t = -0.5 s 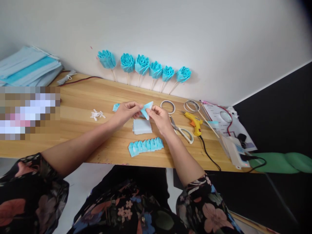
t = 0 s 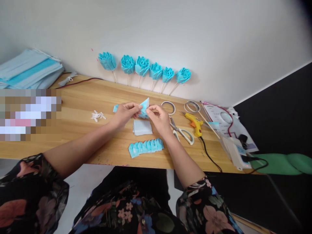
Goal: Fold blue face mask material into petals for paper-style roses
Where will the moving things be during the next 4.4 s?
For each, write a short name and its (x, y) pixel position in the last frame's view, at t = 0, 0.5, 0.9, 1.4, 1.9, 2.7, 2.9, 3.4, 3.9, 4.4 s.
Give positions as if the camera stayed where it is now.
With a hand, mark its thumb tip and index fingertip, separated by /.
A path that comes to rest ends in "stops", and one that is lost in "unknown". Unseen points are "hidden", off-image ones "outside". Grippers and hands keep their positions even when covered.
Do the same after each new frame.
left hand: (144, 106)/(141, 112) (144, 106)/(141, 112) (145, 107)/(140, 113) (143, 102)/(141, 111) (144, 107)/(141, 112) (149, 111)/(144, 115) (147, 111)/(142, 115) (145, 110)/(141, 114) (146, 108)/(142, 114) (143, 107)/(140, 113)
right hand: (147, 110)/(147, 111) (146, 112)/(146, 114) (149, 107)/(148, 107) (149, 108)/(152, 115) (148, 109)/(151, 116) (146, 110)/(150, 117) (148, 109)/(150, 115) (153, 105)/(150, 107) (147, 110)/(150, 117) (147, 110)/(150, 117)

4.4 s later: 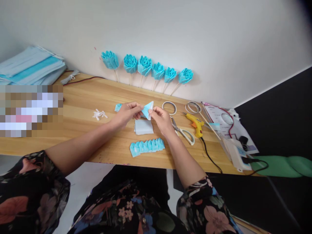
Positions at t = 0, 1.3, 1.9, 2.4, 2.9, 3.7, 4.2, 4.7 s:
left hand: (145, 107)/(142, 112) (147, 108)/(142, 112) (148, 109)/(143, 114) (149, 111)/(143, 115) stops
right hand: (148, 110)/(151, 117) (148, 112)/(145, 112) (149, 110)/(150, 109) (148, 111)/(147, 110) (147, 111)/(147, 112) (150, 111)/(145, 109) (150, 112)/(143, 109) (154, 104)/(150, 111)

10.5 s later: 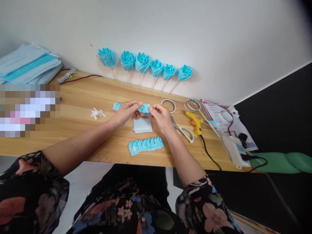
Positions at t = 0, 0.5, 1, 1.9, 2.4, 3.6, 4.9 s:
left hand: (145, 105)/(142, 111) (146, 109)/(142, 112) (147, 111)/(142, 112) (147, 112)/(142, 114) (143, 107)/(139, 110) (141, 106)/(138, 110) (148, 113)/(143, 117)
right hand: (148, 108)/(149, 112) (149, 108)/(149, 112) (148, 107)/(148, 112) (148, 106)/(148, 114) (165, 95)/(160, 101) (174, 118)/(170, 116) (160, 111)/(157, 113)

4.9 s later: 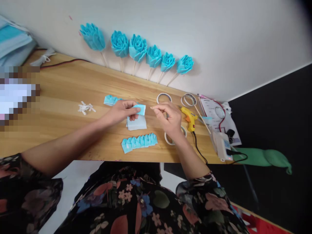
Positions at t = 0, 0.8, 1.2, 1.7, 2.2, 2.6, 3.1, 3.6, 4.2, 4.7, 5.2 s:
small white tape piece: (152, 108) (144, 107) (140, 107) hidden hidden hidden hidden hidden hidden hidden hidden
left hand: (142, 110)/(137, 114) (143, 110)/(136, 114) (141, 107)/(137, 111) (142, 114)/(139, 116) (144, 113)/(139, 113) (144, 111)/(138, 114) (142, 117)/(135, 119) (142, 112)/(136, 115) (142, 109)/(135, 112) (142, 109)/(135, 113) unknown
right hand: (155, 109)/(151, 110) (145, 112)/(140, 111) (143, 115)/(137, 111) (144, 113)/(141, 103) (144, 111)/(143, 101) (145, 111)/(143, 101) (143, 112)/(141, 102) (145, 112)/(142, 101) (167, 111)/(165, 109) (165, 114)/(163, 115) (166, 113)/(165, 114)

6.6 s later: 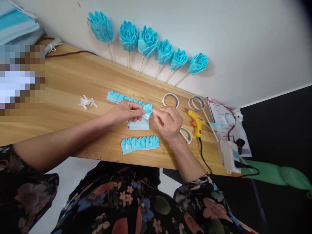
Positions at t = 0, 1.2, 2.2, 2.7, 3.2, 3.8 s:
small white tape piece: (153, 110) (146, 108) (146, 107) hidden hidden hidden
right hand: (156, 112)/(152, 112) (156, 111)/(153, 114) (154, 113)/(149, 106) (147, 115)/(146, 103) (149, 113)/(148, 101) (151, 112)/(149, 101)

